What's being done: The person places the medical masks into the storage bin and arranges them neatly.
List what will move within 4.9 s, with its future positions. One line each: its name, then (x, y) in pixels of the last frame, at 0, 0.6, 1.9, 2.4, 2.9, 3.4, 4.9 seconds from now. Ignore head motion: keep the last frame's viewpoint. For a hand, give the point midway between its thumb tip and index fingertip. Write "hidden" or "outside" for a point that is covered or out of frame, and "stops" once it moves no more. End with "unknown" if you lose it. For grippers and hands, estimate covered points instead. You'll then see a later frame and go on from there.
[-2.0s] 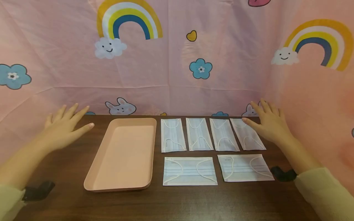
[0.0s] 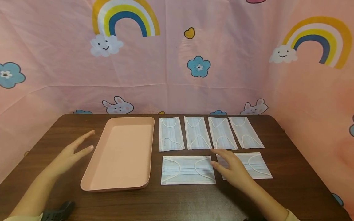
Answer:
light blue medical mask: (188, 170) (188, 170) (188, 170) (187, 169) (190, 167) (189, 164) (187, 155)
left hand: (88, 139) (91, 143) stops
right hand: (205, 156) (202, 156) (199, 159) (199, 158) (199, 152) (198, 146) (194, 143)

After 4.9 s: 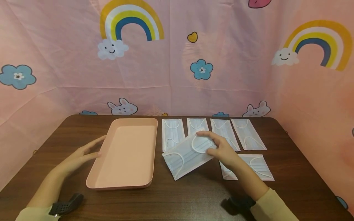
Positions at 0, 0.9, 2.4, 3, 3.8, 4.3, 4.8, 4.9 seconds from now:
light blue medical mask: (189, 155) (165, 142) (135, 153) (131, 152) (129, 154) stops
right hand: (196, 143) (174, 129) (139, 138) (138, 138) (136, 137) (134, 140) (134, 143) (133, 144)

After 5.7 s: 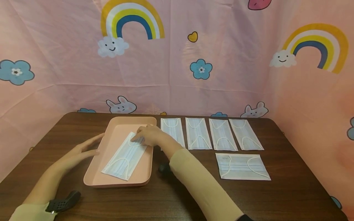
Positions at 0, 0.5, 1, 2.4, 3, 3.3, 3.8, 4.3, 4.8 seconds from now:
right hand: (131, 143) (131, 136) (133, 130) (172, 125) (172, 129) (172, 130) (172, 130) (171, 131) (170, 127)

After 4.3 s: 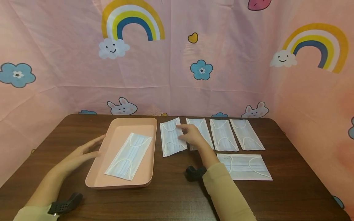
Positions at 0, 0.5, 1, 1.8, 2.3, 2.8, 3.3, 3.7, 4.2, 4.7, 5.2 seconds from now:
light blue medical mask: (173, 137) (173, 134) (173, 124) (157, 125) (145, 135) (139, 144) (131, 150) (131, 153) (128, 154) (125, 155) (125, 156)
right hand: (172, 132) (171, 128) (173, 119) (159, 121) (146, 130) (136, 137) (129, 141) (129, 144) (128, 147) (125, 150) (125, 153)

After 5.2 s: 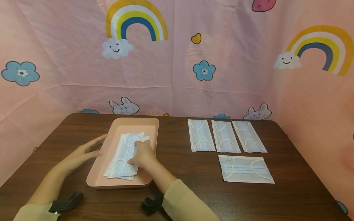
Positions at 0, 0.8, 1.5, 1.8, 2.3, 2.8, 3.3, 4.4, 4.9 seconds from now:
right hand: (126, 152) (124, 151) (123, 146) (135, 143) (160, 142) (185, 133) (195, 127) (198, 132) (198, 133)

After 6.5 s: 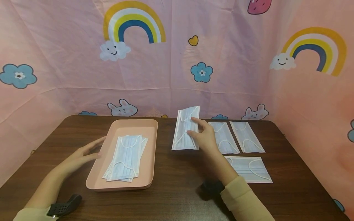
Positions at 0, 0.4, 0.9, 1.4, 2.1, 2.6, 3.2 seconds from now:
light blue medical mask: (186, 128) (173, 130) (152, 136) (138, 145) (124, 154) (124, 156) (123, 158)
right hand: (184, 125) (171, 127) (150, 132) (134, 140) (121, 146) (123, 150) (124, 156)

